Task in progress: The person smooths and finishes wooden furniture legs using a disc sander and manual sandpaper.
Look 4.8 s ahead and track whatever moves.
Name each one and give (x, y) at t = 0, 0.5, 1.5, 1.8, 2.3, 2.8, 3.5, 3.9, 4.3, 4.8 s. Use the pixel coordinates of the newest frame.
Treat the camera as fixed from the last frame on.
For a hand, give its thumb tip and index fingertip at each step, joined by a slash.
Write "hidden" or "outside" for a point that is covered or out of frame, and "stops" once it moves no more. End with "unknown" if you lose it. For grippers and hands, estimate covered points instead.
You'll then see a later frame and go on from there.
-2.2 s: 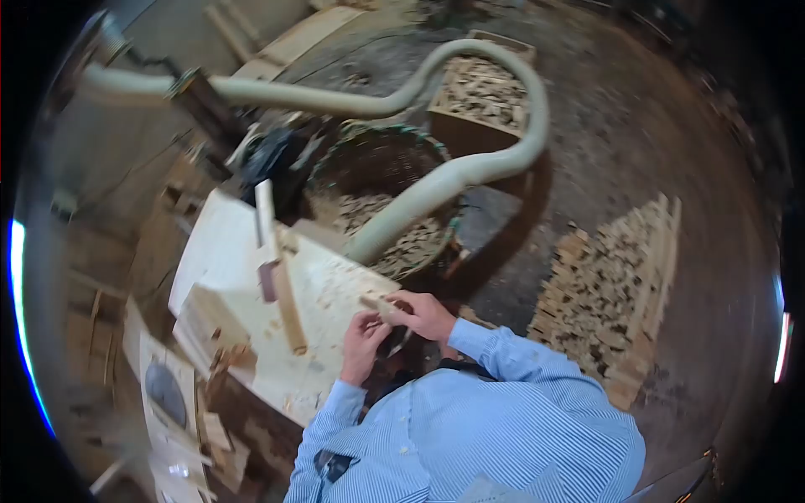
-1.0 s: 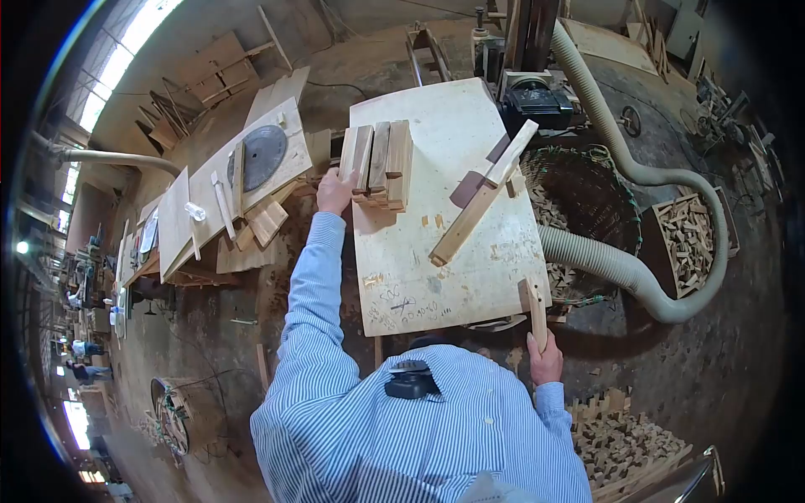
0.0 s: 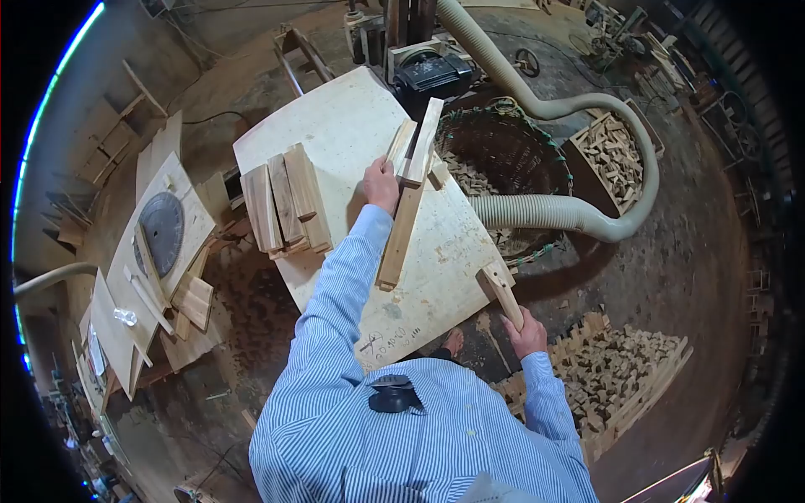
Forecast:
sliding plywood machine table with wooden fence and handle: (371, 214) (381, 217) (383, 179) (365, 153) (354, 134) (360, 159) (378, 190) (380, 186) (367, 168) (352, 148)
pale short wooden plank: (400, 147) (408, 140) (393, 116) (382, 99) (370, 87) (381, 99) (395, 119) (397, 114) (387, 101) (374, 91)
left hand: (388, 161)/(386, 155) (401, 158)/(395, 151) (392, 128)/(382, 125) (379, 109)/(371, 106) (369, 94)/(362, 93) (380, 112)/(371, 106) (389, 139)/(378, 135) (391, 129)/(382, 125) (383, 116)/(374, 112) (374, 100)/(366, 99)
right hand: (505, 319)/(518, 307) (505, 320)/(517, 309) (489, 298)/(503, 297) (475, 269)/(490, 271) (461, 242)/(477, 246) (475, 267)/(490, 271) (491, 295)/(505, 299) (490, 296)/(504, 298) unknown

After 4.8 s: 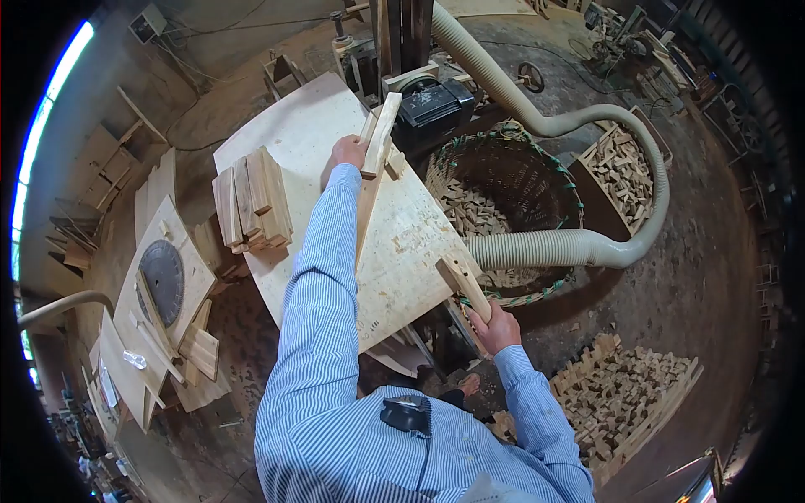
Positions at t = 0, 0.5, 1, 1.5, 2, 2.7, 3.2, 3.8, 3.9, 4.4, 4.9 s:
sliding plywood machine table with wooden fence and handle: (342, 211) (345, 217) (361, 249) (368, 257) (362, 245) (349, 207) (353, 225) (367, 257) (368, 259) (372, 256) (357, 231)
pale short wooden plank: (366, 131) (370, 135) (386, 154) (393, 162) (389, 148) (366, 125) (375, 136) (392, 166) (395, 167) (398, 155) (383, 138)
left hand: (367, 141)/(359, 139) (369, 146)/(361, 143) (380, 173)/(373, 162) (388, 178)/(381, 174) (386, 162)/(379, 160) (368, 135)/(362, 135) (376, 147)/(368, 145) (389, 180)/(378, 175) (395, 180)/(384, 180) (391, 166)/(388, 166) (377, 147)/(374, 149)
right hand: (471, 312)/(487, 311) (474, 317)/(489, 316) (492, 347)/(506, 348) (498, 358)/(512, 358) (491, 348)/(507, 348) (470, 311)/(486, 312) (480, 328)/(496, 329) (498, 359)/(512, 357) (499, 360)/(513, 358) (500, 362)/(514, 361) (486, 339)/(501, 339)

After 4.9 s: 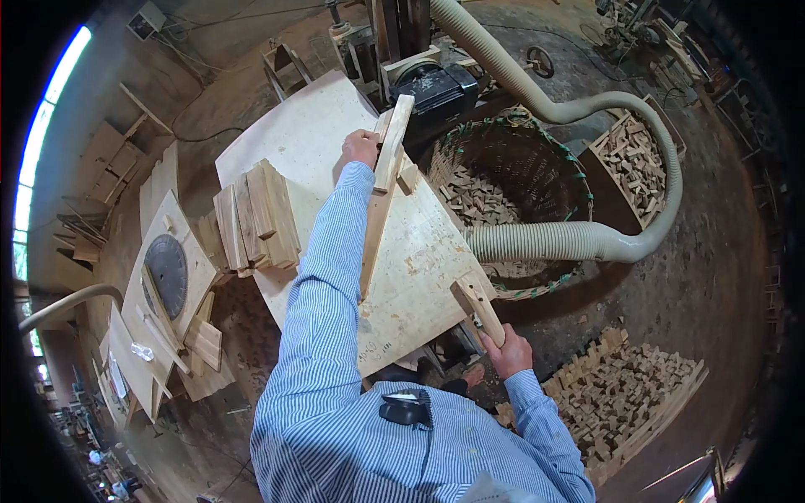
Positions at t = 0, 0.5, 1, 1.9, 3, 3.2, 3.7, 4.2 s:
sliding plywood machine table with wooden fence and handle: (353, 223) (344, 200) (346, 209) (366, 260) stops
pale short wooden plank: (381, 126) (367, 113) (370, 116) (421, 206) (440, 189) (437, 194) (438, 194) hidden
left hand: (375, 136)/(372, 138) (364, 117)/(361, 119) (368, 121)/(364, 124) (412, 219)/(414, 203) (413, 234)/(399, 218) (423, 217)/(403, 202) (432, 208)/(405, 198) (426, 203)/(400, 192)
right hand: (484, 336)/(500, 336) (469, 309)/(487, 311) (473, 315)/(491, 318) (522, 325)/(523, 317) (443, 184)/(446, 172) (439, 192)/(443, 181) (440, 195)/(444, 181) (518, 350)/(528, 337)

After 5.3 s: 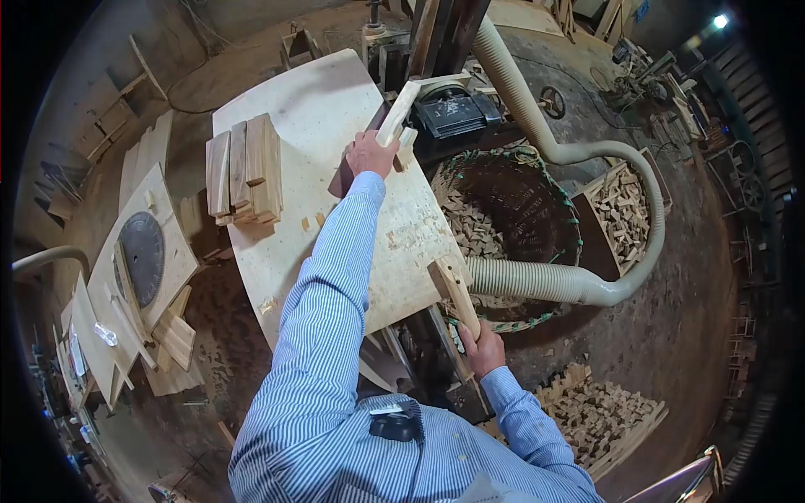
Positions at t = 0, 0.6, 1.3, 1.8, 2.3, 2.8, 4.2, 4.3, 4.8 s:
sliding plywood machine table with wooden fence and handle: (340, 201) (331, 188) (343, 239) (358, 256) (358, 267) (353, 263) (368, 268) (370, 268) (357, 235)
brown short wooden plank: (255, 151) (255, 151) (255, 151) (255, 151) (278, 207) (372, 194) (419, 192) (418, 189) (401, 154)
left hand: (397, 144)/(374, 133) (390, 130)/(368, 119) (427, 214)/(423, 182) (427, 214)/(416, 178) (283, 215)/(276, 188) (359, 188)/(355, 172) (404, 199)/(399, 187) (403, 196)/(397, 184) (387, 164)/(383, 155)
right hand: (462, 327)/(474, 330) (455, 306)/(466, 311) (476, 361)/(487, 364) (482, 376)/(492, 376) (483, 378)/(493, 378) (484, 379)/(493, 381) (488, 398)/(499, 395) (487, 396)/(498, 394) (478, 368)/(490, 370)

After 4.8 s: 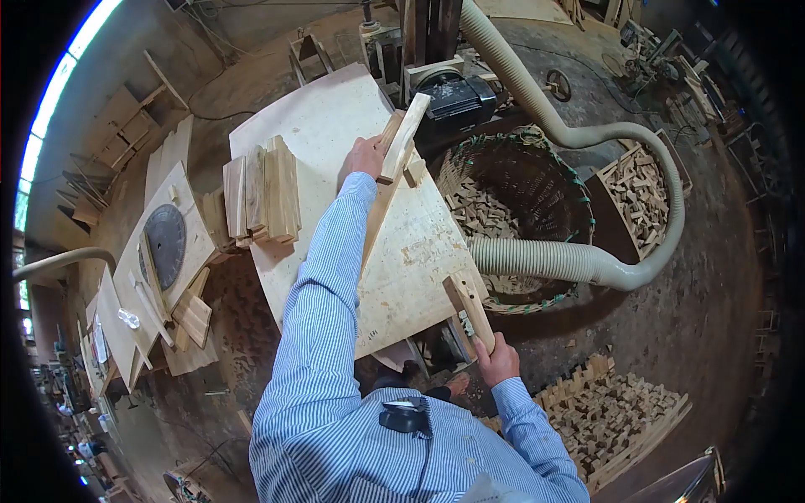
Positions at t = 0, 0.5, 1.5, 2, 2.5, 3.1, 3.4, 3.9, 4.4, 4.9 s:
sliding plywood machine table with wooden fence and handle: (358, 211) (351, 197) (359, 237) (359, 235) (363, 229) (359, 205) (359, 202) (355, 215) stops
brown short wooden plank: (390, 131) (383, 121) (387, 136) (394, 149) (397, 137) (385, 117) (386, 112) (397, 129) (403, 137) (407, 130)
left hand: (382, 143)/(380, 136) (375, 128)/(373, 123) (380, 153)/(376, 139) (388, 161)/(383, 159) (395, 148)/(391, 147) (385, 123)/(380, 123) (384, 121)/(379, 122) (389, 138)/(386, 130) (395, 145)/(388, 144) (399, 134)/(398, 138)
right hand: (477, 341)/(491, 344) (470, 321)/(484, 326) (483, 357)/(498, 358) (484, 359)/(498, 362) (484, 357)/(497, 356) (473, 330)/(488, 335) (473, 328)/(487, 333) (482, 348)/(495, 351) stops

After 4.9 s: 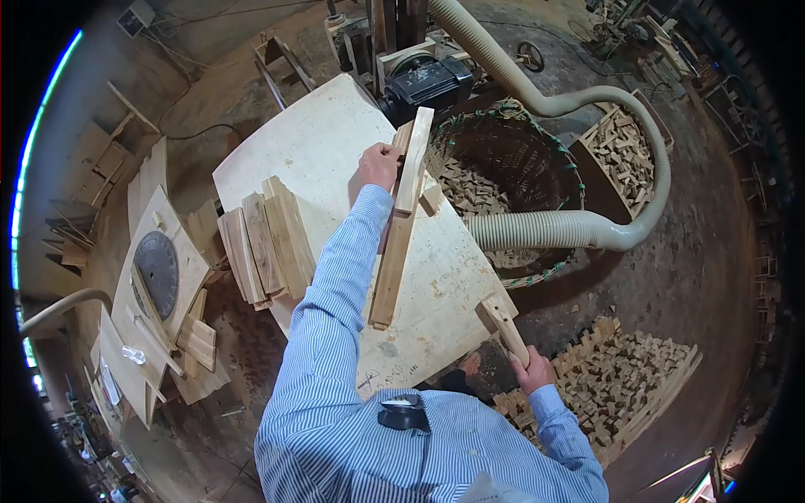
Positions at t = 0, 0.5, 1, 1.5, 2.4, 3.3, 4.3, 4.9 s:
sliding plywood machine table with wooden fence and handle: (361, 236) (359, 235) (353, 220) (356, 224) (373, 252) (368, 253) stops
brown short wooden plank: (401, 140) (397, 135) (384, 127) (384, 131) (410, 170) (413, 168) (485, 297) (475, 185)
left hand: (397, 149)/(395, 154) (392, 145)/(392, 148) (382, 131)/(381, 134) (382, 135)/(382, 138) (400, 172)/(395, 162) (417, 179)/(404, 166) (484, 312)/(476, 298) (431, 273)/(400, 252)
right hand: (511, 356)/(524, 357) (508, 351)/(519, 351) (500, 337)/(512, 338) (500, 339)/(511, 340) (521, 369)/(532, 367) (523, 366)/(534, 360) (489, 306)/(483, 289) (474, 180)/(470, 172)

